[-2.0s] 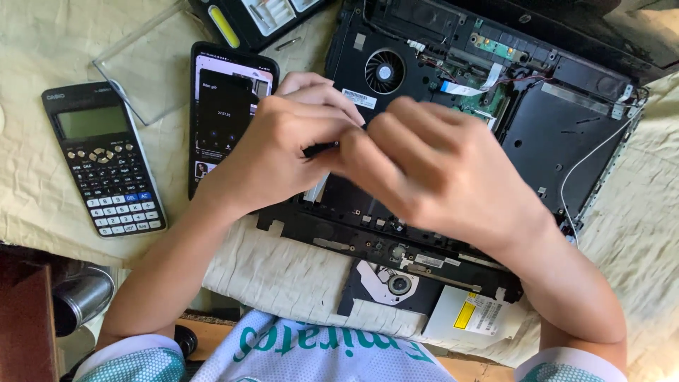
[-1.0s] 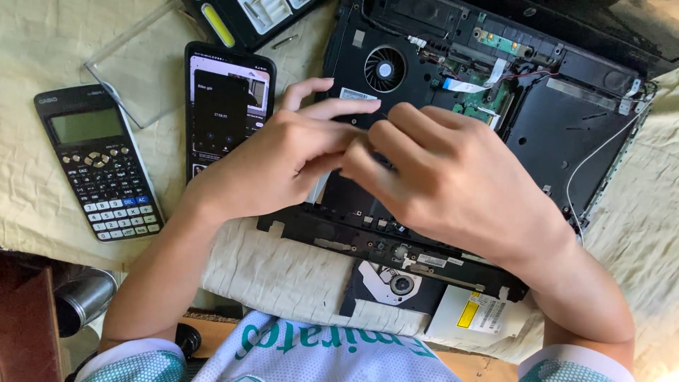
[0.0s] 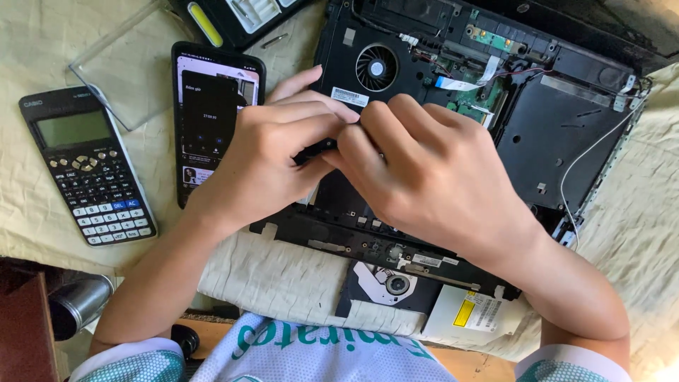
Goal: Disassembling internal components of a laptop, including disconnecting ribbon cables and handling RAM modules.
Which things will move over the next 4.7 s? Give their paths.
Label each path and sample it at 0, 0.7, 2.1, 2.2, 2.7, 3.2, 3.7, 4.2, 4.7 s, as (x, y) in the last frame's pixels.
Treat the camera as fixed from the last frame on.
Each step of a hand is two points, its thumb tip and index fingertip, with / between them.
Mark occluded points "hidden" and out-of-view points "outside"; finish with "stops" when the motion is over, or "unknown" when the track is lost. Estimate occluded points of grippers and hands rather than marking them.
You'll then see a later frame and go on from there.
left hand: (351, 144)/(351, 132) (360, 166)/(375, 140) (402, 159)/(413, 158) (400, 155)/(413, 153) (406, 167)/(413, 159) (399, 161)/(418, 155) (410, 165)/(416, 154) (409, 172)/(429, 122) (396, 154)/(418, 144)
right hand: (332, 135)/(375, 159) (367, 132)/(375, 162) (412, 149)/(439, 162) (405, 151)/(443, 164) (445, 142)/(457, 185) (443, 138)/(453, 181) (380, 159)/(438, 189) (445, 148)/(431, 163) (415, 159)/(424, 188)

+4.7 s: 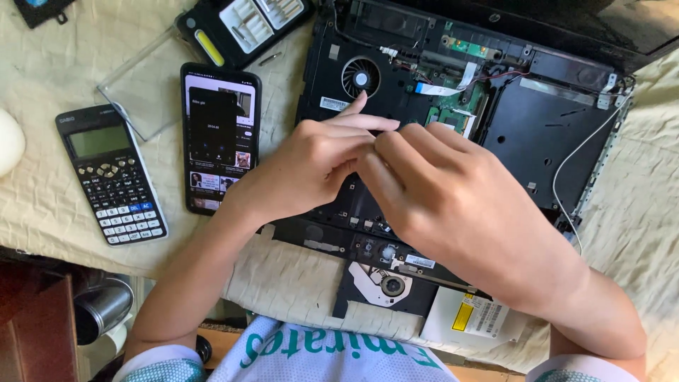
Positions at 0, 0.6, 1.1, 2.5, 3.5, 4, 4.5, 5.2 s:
left hand: (374, 154)/(394, 145) (369, 152)/(372, 153) (372, 155)/(369, 167) (380, 170)/(388, 152) (348, 122)/(338, 119) (347, 121)/(343, 118) (343, 123)/(343, 118) (339, 127)/(354, 121)
right hand: (384, 155)/(393, 181) (351, 150)/(389, 170) (372, 152)/(400, 191) (400, 144)/(399, 181) (327, 128)/(336, 120) (326, 120)/(350, 122) (325, 120)/(359, 130) (359, 108)/(362, 139)

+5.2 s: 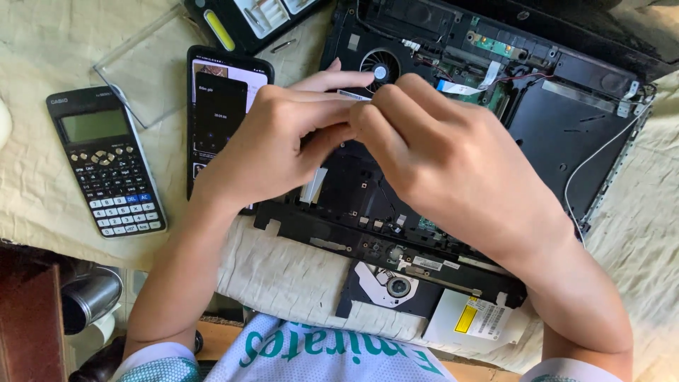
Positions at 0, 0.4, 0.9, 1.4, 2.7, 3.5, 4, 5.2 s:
left hand: (361, 125)/(376, 120) (331, 119)/(338, 140) (367, 119)/(360, 113) (374, 132)/(375, 94) (364, 128)/(378, 115) (360, 152)/(369, 113) outside (588, 375)/(569, 362)
right hand: (385, 106)/(386, 139) (322, 122)/(372, 152) (338, 95)/(394, 136) (338, 120)/(379, 137) (380, 94)/(383, 134) (375, 142)/(427, 162) (347, 183)/(406, 201) (358, 172)/(361, 191)

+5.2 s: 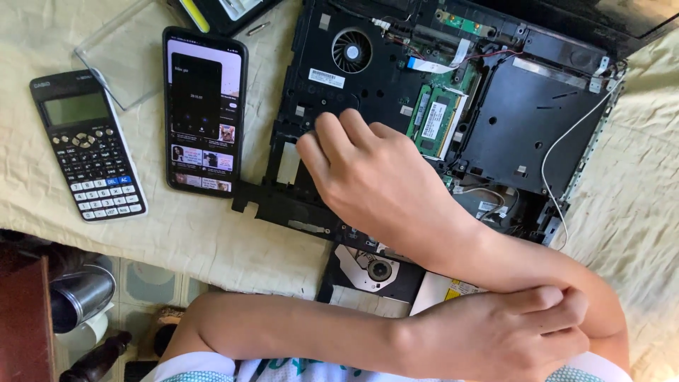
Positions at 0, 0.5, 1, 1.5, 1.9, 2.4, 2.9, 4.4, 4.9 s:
white precision screwdriver: hidden hidden hidden hidden (563, 39) (516, 67) (489, 57) (468, 44) (485, 43)
left hand: (567, 345)/(549, 336) (490, 380)/(484, 354) (334, 229)/(337, 227) (249, 48)/(281, 32) (398, 107)/(416, 68) (410, 141)/(434, 107) (406, 141)/(426, 109) stops
right hand: (331, 144)/(335, 163) (314, 156)/(336, 155) (340, 164)/(335, 169) (323, 165)/(338, 164) (499, 34)/(532, 38) (512, 75)/(499, 68) (477, 62)/(499, 65) (468, 54)/(514, 90) (466, 57)/(493, 65)

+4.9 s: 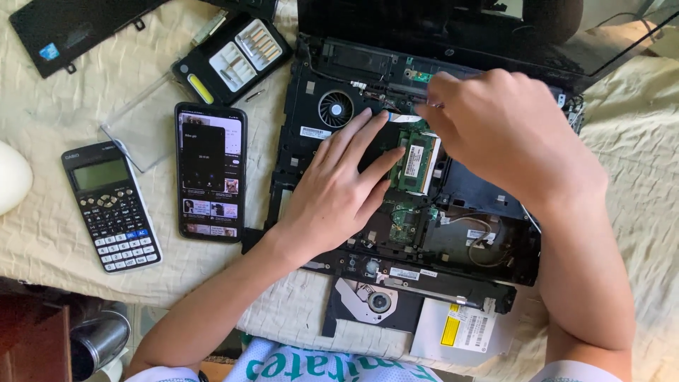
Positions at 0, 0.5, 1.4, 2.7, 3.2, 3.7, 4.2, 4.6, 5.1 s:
white precision screwdriver: (447, 96) (462, 95) (435, 50) (425, 68) (434, 56) (431, 65) (435, 55) (455, 50) (454, 55)
right hand: (433, 107)/(458, 112) (456, 104)/(444, 92) (407, 55)/(433, 50) (438, 46)/(435, 42) (416, 54)/(432, 51) (421, 60)/(411, 45) (424, 57)/(420, 39) (443, 45)/(435, 41) (437, 44)/(436, 46)

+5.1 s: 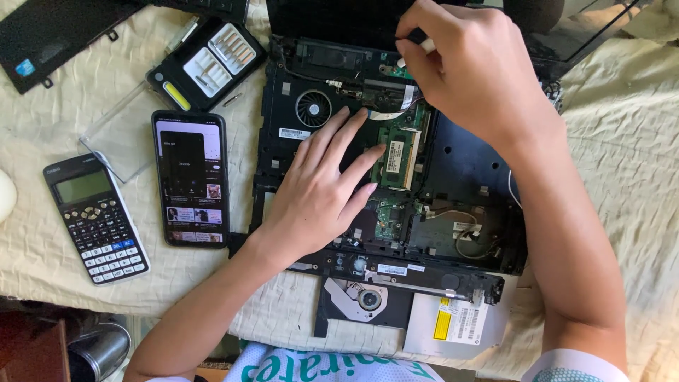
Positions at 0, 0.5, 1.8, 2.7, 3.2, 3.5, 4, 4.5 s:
white precision screwdriver: (425, 47) (425, 52) (429, 51) (440, 47) (439, 55) (442, 52) stops
right hand: (407, 37)/(406, 39) (412, 41)/(408, 44) (415, 50)/(403, 37) (423, 46)/(409, 32) (419, 58)/(405, 43) (413, 51)/(413, 33) (432, 42)/(417, 34) (425, 51)/(420, 32)

